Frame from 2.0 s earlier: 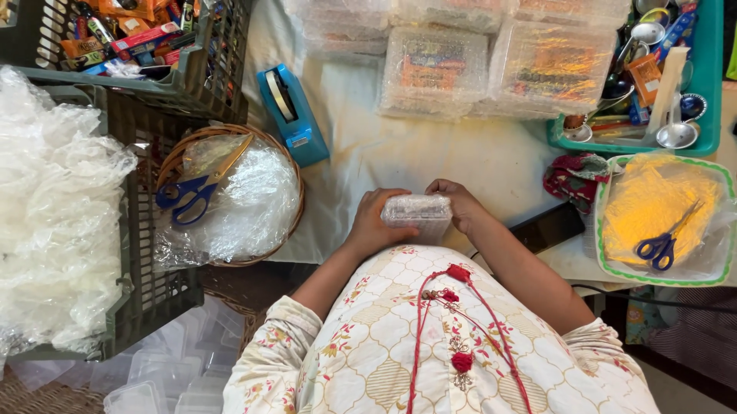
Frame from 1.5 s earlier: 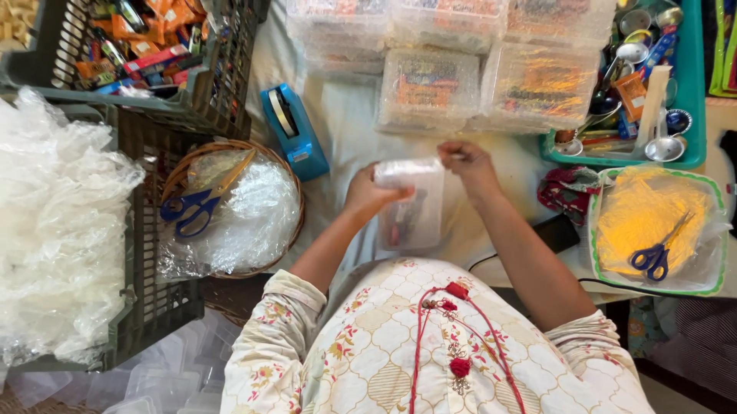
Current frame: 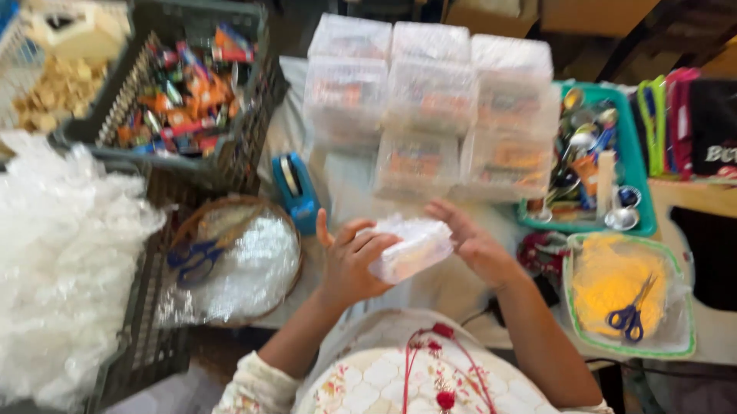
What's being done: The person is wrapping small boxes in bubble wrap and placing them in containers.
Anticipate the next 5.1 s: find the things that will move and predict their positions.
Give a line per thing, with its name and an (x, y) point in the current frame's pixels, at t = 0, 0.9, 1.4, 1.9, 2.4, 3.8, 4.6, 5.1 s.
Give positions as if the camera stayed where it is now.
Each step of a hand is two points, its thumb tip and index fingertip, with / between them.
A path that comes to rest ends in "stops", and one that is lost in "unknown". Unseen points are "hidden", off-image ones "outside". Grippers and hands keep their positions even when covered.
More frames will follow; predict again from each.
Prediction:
bubble-wrapped clear plastic box: (409, 248) (395, 238) (390, 248) (389, 253) (394, 254) (234, 286) (252, 273) (252, 270)
left hand: (402, 269)/(393, 239) (399, 272)/(347, 226) (395, 271)/(366, 243) (389, 270)/(366, 246) (394, 274)/(370, 246) (237, 302)/(217, 295) (255, 288)/(234, 279) (255, 285)/(235, 277)
right hand: (464, 246)/(436, 203) (420, 261)/(414, 231) (416, 259)/(410, 241) (422, 261)/(423, 252) (417, 260)/(424, 251) (316, 193)/(318, 194) (330, 204)/(347, 191) (336, 221)/(353, 210)

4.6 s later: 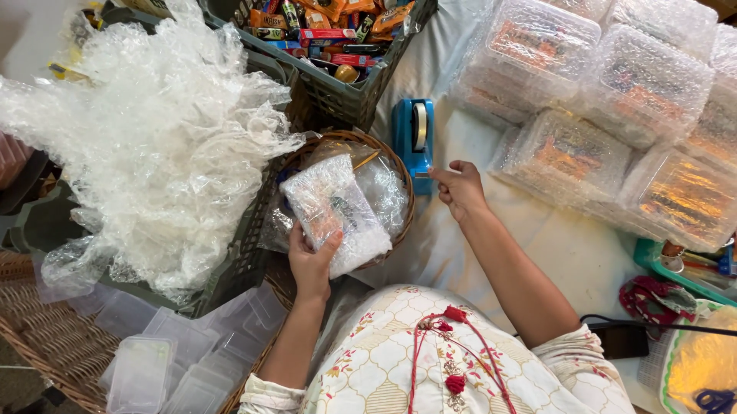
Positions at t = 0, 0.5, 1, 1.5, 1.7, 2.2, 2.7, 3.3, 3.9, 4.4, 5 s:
bubble-wrapped clear plastic box: (335, 215) (337, 213) (360, 203) (447, 209) (462, 211) (480, 206) (503, 215) (487, 227) (489, 247) (489, 244) (484, 244)
left hand: (337, 234)/(312, 213) (339, 231)/(314, 212) (366, 221)/(337, 200) (458, 234)/(421, 199) (473, 236)/(439, 201) (487, 229)/(448, 196) (501, 243)/(463, 203) (477, 231)/(457, 209) (489, 268)/(463, 229) (485, 261)/(462, 224) (482, 257)/(457, 225)
right hand: (431, 170)/(449, 162) (423, 187)/(443, 182) (449, 214)/(474, 204) (468, 243)/(495, 237) (479, 246)/(504, 241) (488, 247)/(516, 244) (501, 238)/(540, 219) (555, 246)/(524, 223) (499, 269)/(519, 237) (491, 272)/(521, 235) (490, 276)/(523, 235)

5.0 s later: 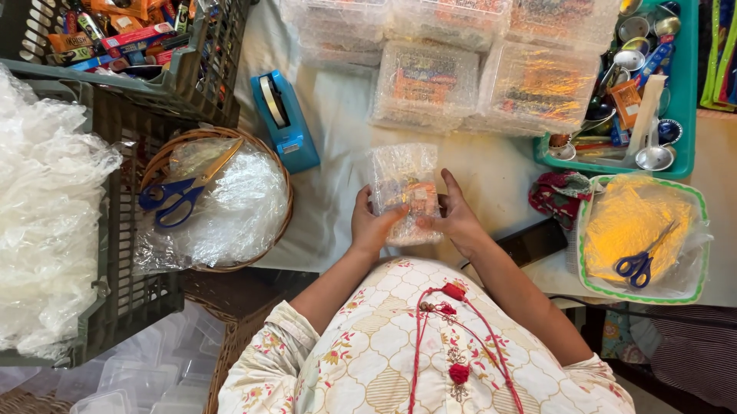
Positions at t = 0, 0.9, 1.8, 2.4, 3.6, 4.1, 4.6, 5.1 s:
bubble-wrapped clear plastic box: (405, 193) (400, 198) (392, 196) (395, 198) (394, 209) hidden hidden hidden
left hand: (403, 207)/(378, 184) (401, 207)/(378, 192) (389, 205)/(365, 191) (396, 206)/(340, 171) (399, 238)/(411, 220) (404, 243)/(415, 228) (404, 241)/(414, 226) (404, 241)/(416, 220)
right hand: (417, 222)/(444, 172) (424, 190)/(422, 195) (429, 203)/(436, 176) (418, 194)/(407, 198) (393, 159)/(394, 153) (319, 133)/(321, 134) (329, 148)/(349, 131) (330, 162)/(351, 144)

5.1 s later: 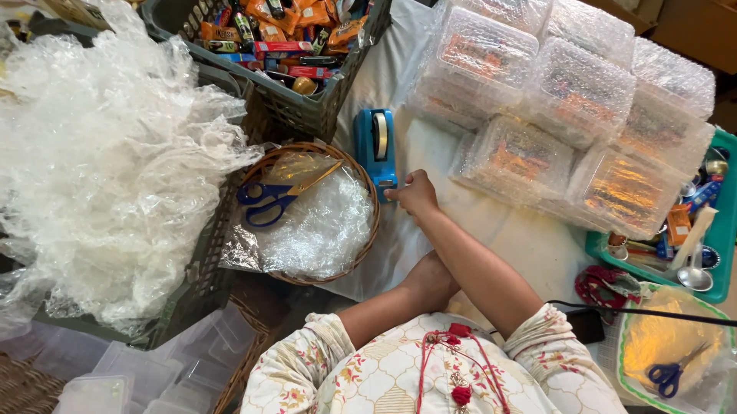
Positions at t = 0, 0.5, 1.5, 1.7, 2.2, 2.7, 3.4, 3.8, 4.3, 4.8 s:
bubble-wrapped clear plastic box: hidden (441, 259) (442, 257) (445, 256) (447, 236) (492, 266) (483, 287) (489, 293) (485, 293) (467, 288)
left hand: (447, 289)/(462, 271) (440, 279)/(453, 265) (440, 282)/(466, 244) (447, 293)/(465, 258) (434, 247)/(433, 225) (465, 277)/(472, 247) (461, 290)/(468, 270) (470, 302)/(478, 280) (475, 300)/(455, 249) (437, 265)/(434, 249)
right hand: (385, 193)/(408, 182) (448, 200)/(465, 185) (453, 271)/(467, 219) (455, 261)/(467, 222) (513, 240)/(499, 232) (554, 283)/(534, 261) (521, 292)/(547, 268) (516, 296)/(525, 272) (519, 294)/(516, 263) (512, 299)/(524, 259)

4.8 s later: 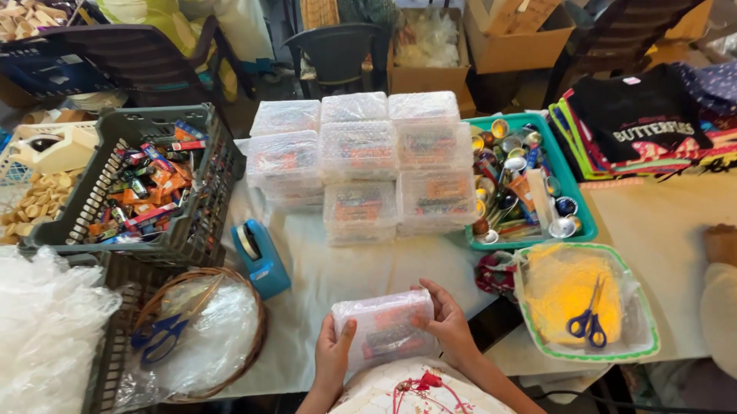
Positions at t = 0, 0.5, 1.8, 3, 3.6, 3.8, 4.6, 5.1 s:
bubble-wrapped clear plastic box: (385, 329) (345, 329) (370, 264) (371, 193) stops
left hand: (350, 321)/(350, 310) (321, 324)/(325, 315) (344, 286)/(341, 277) (352, 209)/(321, 206) (348, 236)/(342, 236) (346, 279)/(348, 276) (280, 341)/(265, 328) (258, 326)/(241, 350)
right hand: (414, 318)/(422, 281) (388, 327)/(387, 306) (423, 283)/(415, 273) (421, 294)/(418, 285) (423, 296)/(418, 287) (420, 297)/(415, 289) (386, 332)/(380, 318) (384, 341)/(380, 325)

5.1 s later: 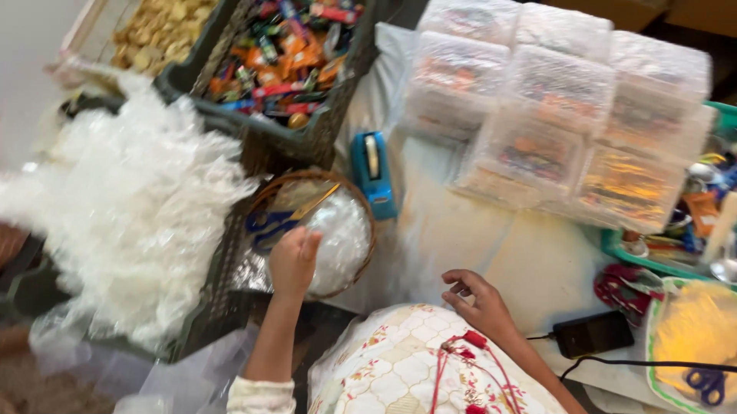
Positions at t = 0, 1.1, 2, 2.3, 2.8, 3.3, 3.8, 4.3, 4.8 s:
small clear plastic bag: (317, 228) (442, 258) (459, 263) (460, 272) (452, 263) (432, 244) stops
long blue wrapper packet: (728, 169) (728, 169) (728, 169) (728, 169) (728, 169) (728, 169) (728, 169) (705, 175) (736, 166)
left hand: (330, 236)/(307, 251) (422, 232)/(430, 235) (444, 269)/(449, 265) (448, 259)/(450, 254) (459, 301)/(473, 278) (449, 279)/(457, 254) (453, 271)/(457, 261) (457, 278)/(458, 263) (448, 273)/(451, 268)
right hand: (447, 296)/(447, 279) (486, 274)/(484, 275) (488, 286)/(493, 282) (507, 267)/(510, 268) (499, 250)/(503, 251) (618, 263)/(625, 264) (657, 227)/(667, 221) (684, 192)/(699, 195) (708, 188)/(726, 183)

